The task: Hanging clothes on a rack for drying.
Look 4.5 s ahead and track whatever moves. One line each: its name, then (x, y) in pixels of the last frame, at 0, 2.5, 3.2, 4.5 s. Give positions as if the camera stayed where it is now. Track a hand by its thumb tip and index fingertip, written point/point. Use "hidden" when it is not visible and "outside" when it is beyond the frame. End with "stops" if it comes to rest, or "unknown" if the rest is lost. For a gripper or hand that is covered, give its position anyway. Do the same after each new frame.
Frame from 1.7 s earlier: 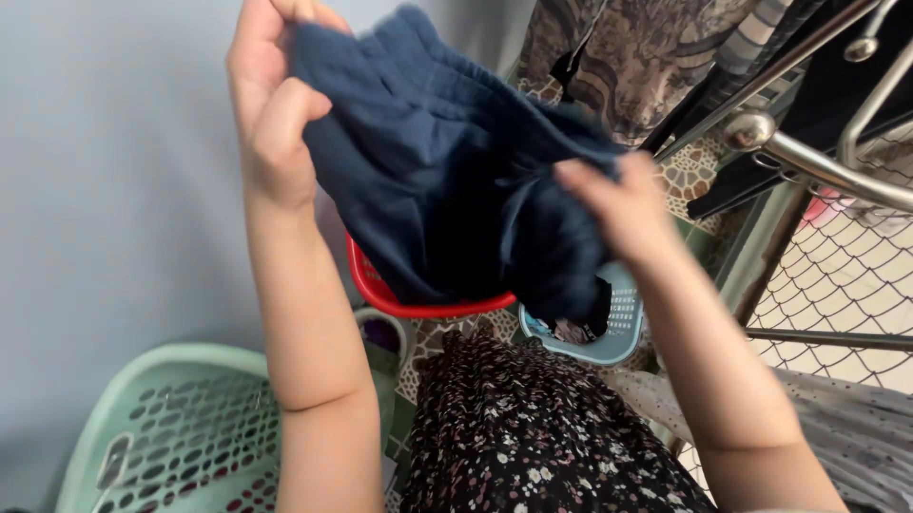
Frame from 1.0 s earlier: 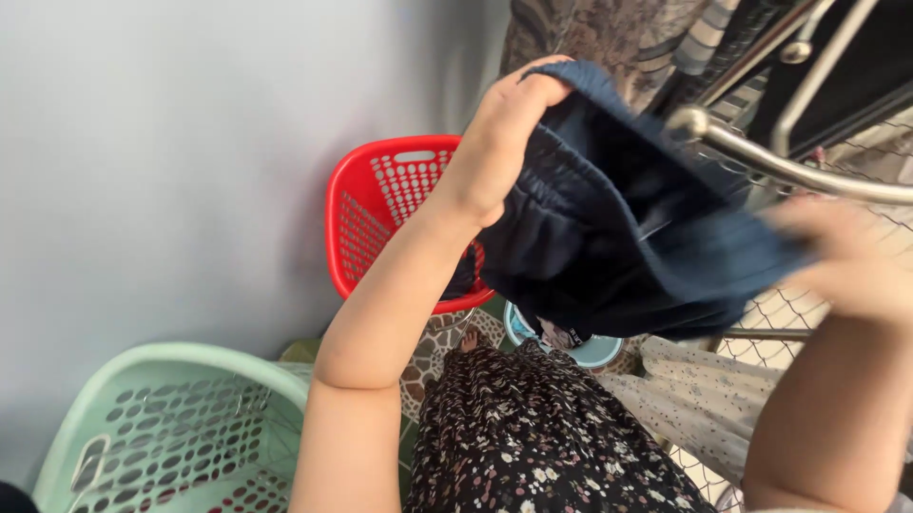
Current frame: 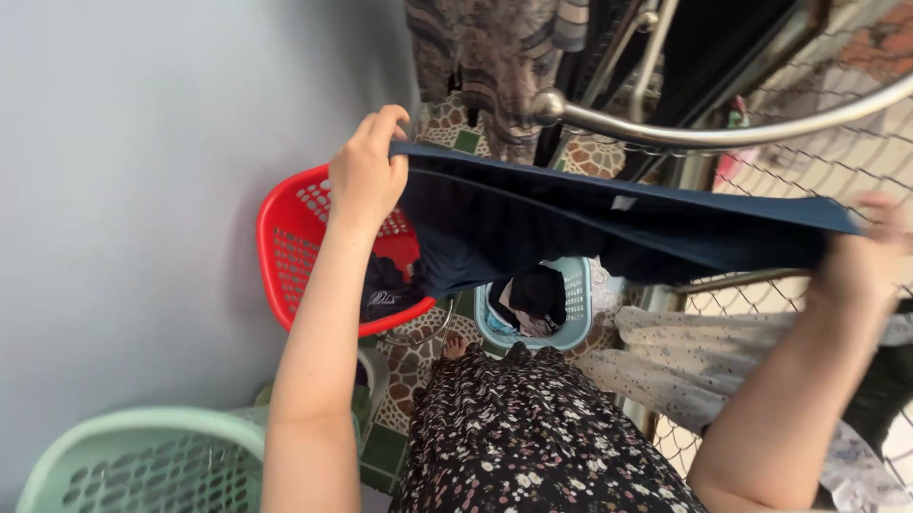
navy blue shorts: (585, 228) hidden (492, 267) (479, 316)
white wire hanger: hidden outside (296, 278) (447, 202)
left hand: (398, 150)/(408, 132) (151, 453)/(144, 442) (252, 387)/(265, 399) (473, 306)/(450, 267)

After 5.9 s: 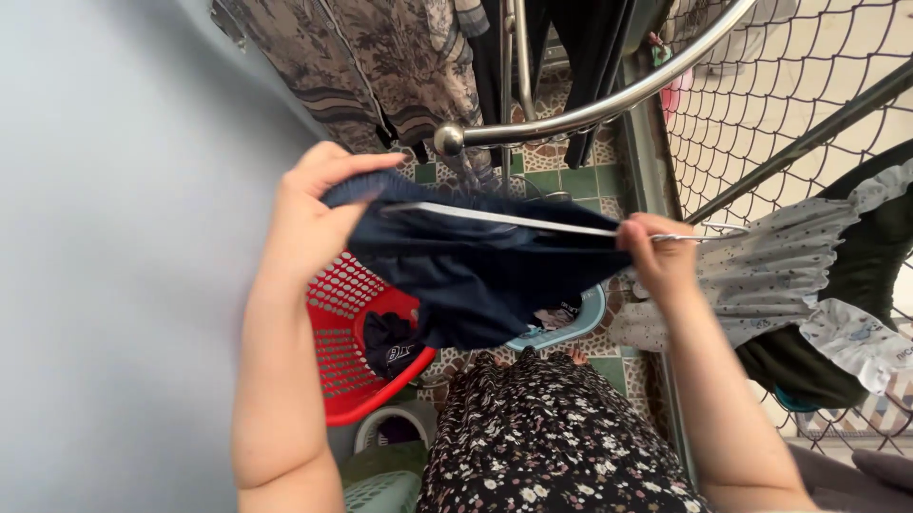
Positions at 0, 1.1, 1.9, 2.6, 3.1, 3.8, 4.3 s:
navy blue shorts: (478, 271) (564, 271) (607, 228) (599, 222) (612, 219) (592, 203) (609, 209)
white wire hanger: (571, 228) (655, 231) (611, 157) (626, 166) (647, 142) (609, 147) (619, 141)
left hand: (369, 201)/(391, 160) (472, 236)/(468, 196) (500, 268)/(500, 258) (537, 158)/(548, 136) (559, 182)/(566, 173) (508, 137)/(512, 132) (489, 142)/(490, 134)
right hand: (626, 219)/(622, 244) (665, 231)/(658, 248) (608, 151)/(613, 159) (660, 196)/(656, 191) (712, 161)/(705, 161) (717, 229)/(729, 219) (742, 181)/(748, 176)

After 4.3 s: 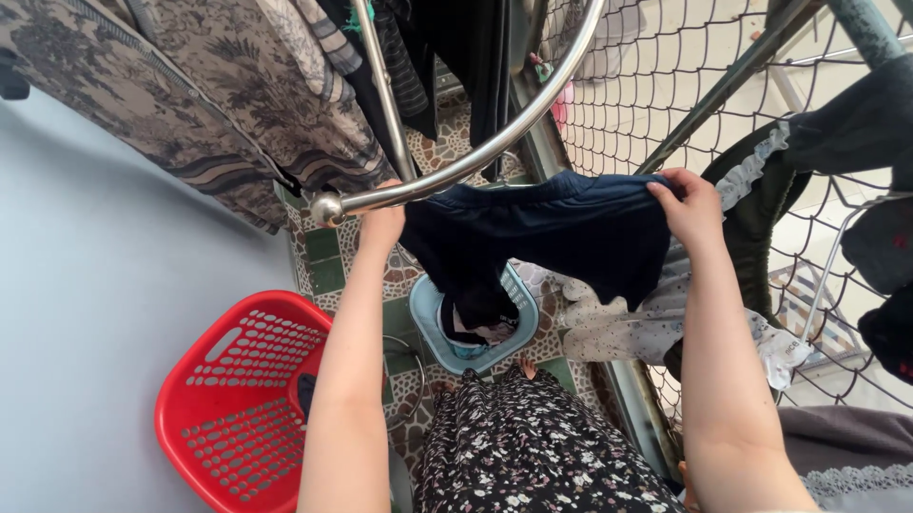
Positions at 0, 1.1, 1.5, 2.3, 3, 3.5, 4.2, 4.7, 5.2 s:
navy blue shorts: (535, 235) (483, 243) (515, 263) (511, 255) (517, 264) (517, 255) (495, 230) (562, 241) (486, 255)
white wire hanger: (521, 182) (512, 211) (521, 230) (521, 230) (521, 230) (521, 230) (508, 186) (526, 171) (505, 199)
left hand: (402, 192)/(402, 183) (546, 333)/(535, 316) (544, 361)/(530, 357) (528, 369)/(517, 369) (524, 374)/(513, 363) (494, 356)/(486, 344) (466, 291)/(458, 279) (449, 245)/(435, 214) (439, 300)/(427, 291)
right hand: (650, 185)/(655, 179) (571, 319)/(568, 317) (551, 354)/(564, 346) (531, 370)/(539, 368) (542, 372)/(549, 374) (535, 316)/(547, 318) (536, 174)/(533, 168) (572, 191)/(542, 169) (544, 194)/(546, 173)

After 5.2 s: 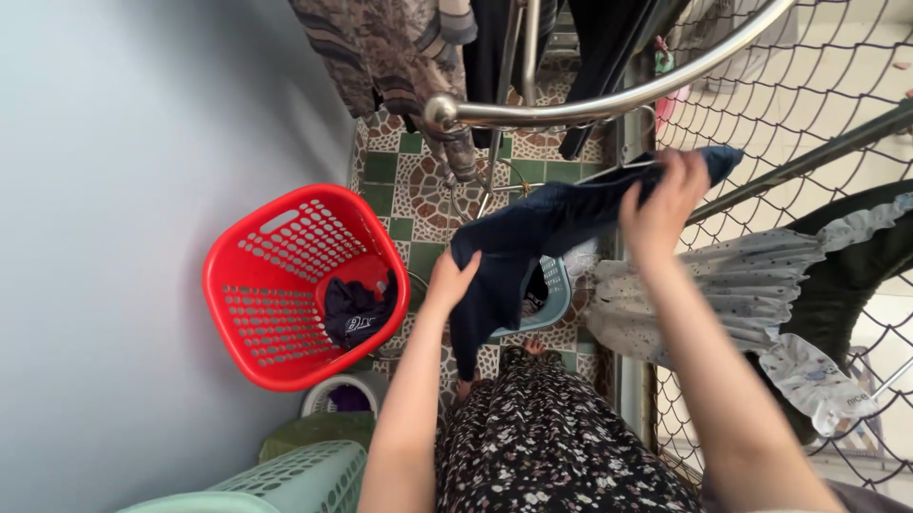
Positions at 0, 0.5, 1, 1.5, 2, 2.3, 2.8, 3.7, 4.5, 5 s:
navy blue shorts: (549, 228) (543, 238) (571, 241) (582, 186) (526, 229) (516, 194) (505, 174) (506, 237) (567, 233) (580, 232)
white wire hanger: (606, 174) (598, 181) (618, 179) (575, 158) (532, 179) (517, 154) (492, 168) (515, 192) stops
left hand: (483, 256)/(474, 244) (467, 262)/(461, 248) (470, 245)/(433, 210) (542, 282)/(526, 255) (479, 226)/(481, 209) (450, 188)/(440, 173) (423, 192)/(413, 158) (614, 255)/(616, 245) (660, 259)/(657, 244) (666, 249)/(659, 249)
right hand: (635, 189)/(649, 167) (605, 169)/(642, 151) (620, 172)/(620, 194) (563, 192)/(558, 179) (547, 176)/(535, 177) (630, 175)/(649, 141) (581, 171)/(596, 154) (615, 274)/(619, 257) (646, 263)/(656, 262) (664, 268)/(679, 266)

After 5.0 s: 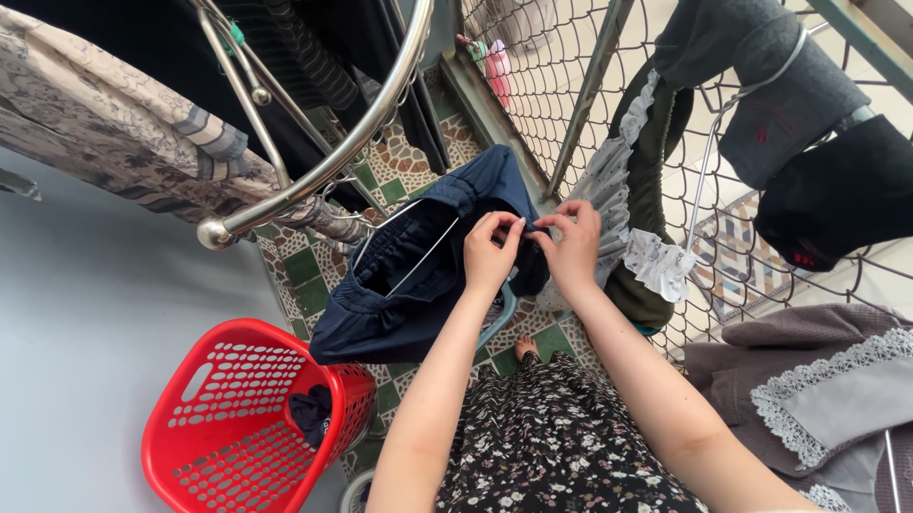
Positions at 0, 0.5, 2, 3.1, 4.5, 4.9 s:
navy blue shorts: (421, 271) (417, 265) (421, 253) (372, 247) stops
navy T-shirt with white lettering: (310, 413) (310, 413) (310, 413) (310, 413) (324, 400) (259, 431)
left hand: (521, 221)/(516, 223) (524, 222)/(523, 226) (524, 215)/(517, 219) (376, 321)/(373, 323) (338, 410)/(336, 401) (183, 426)/(191, 426)
right hand: (533, 234)/(542, 225) (531, 232)/(535, 226) (530, 217)/(534, 207) (503, 249)/(505, 235) (562, 339)/(560, 330) (490, 347)/(484, 338)

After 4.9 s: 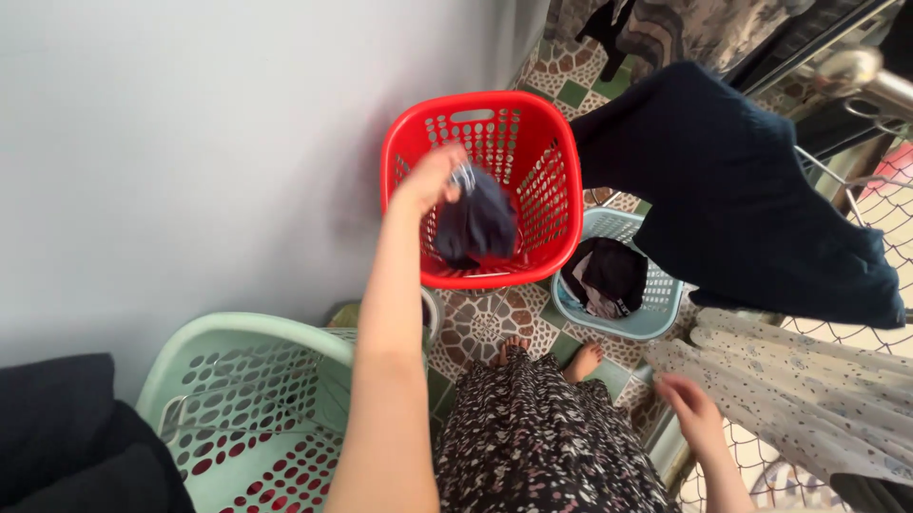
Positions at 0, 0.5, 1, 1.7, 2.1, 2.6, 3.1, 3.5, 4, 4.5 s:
white wire hanger: (827, 174) (827, 174) (827, 174) (827, 174) (827, 174) (827, 174) (827, 174) (827, 174) (827, 174) (818, 192)
navy T-shirt with white lettering: (475, 221) (540, 190) (867, 410) (872, 505) (850, 503) (741, 385) (755, 470) (813, 431) (844, 480) (775, 392)
left hand: (457, 154)/(462, 162) (644, 321)/(650, 283) (823, 498)/outside (786, 440)/(796, 428) (738, 395)/(758, 343) (903, 495)/(873, 482) outside (830, 477)/(791, 445) outside/(899, 412) (755, 478)/(748, 407)
right hand: (668, 392)/(665, 379) (583, 263)/(617, 184) (909, 430)/outside outside outside (821, 452)/(822, 442) (822, 383)/(835, 375) (894, 340)/outside outside (797, 193)/(796, 199)

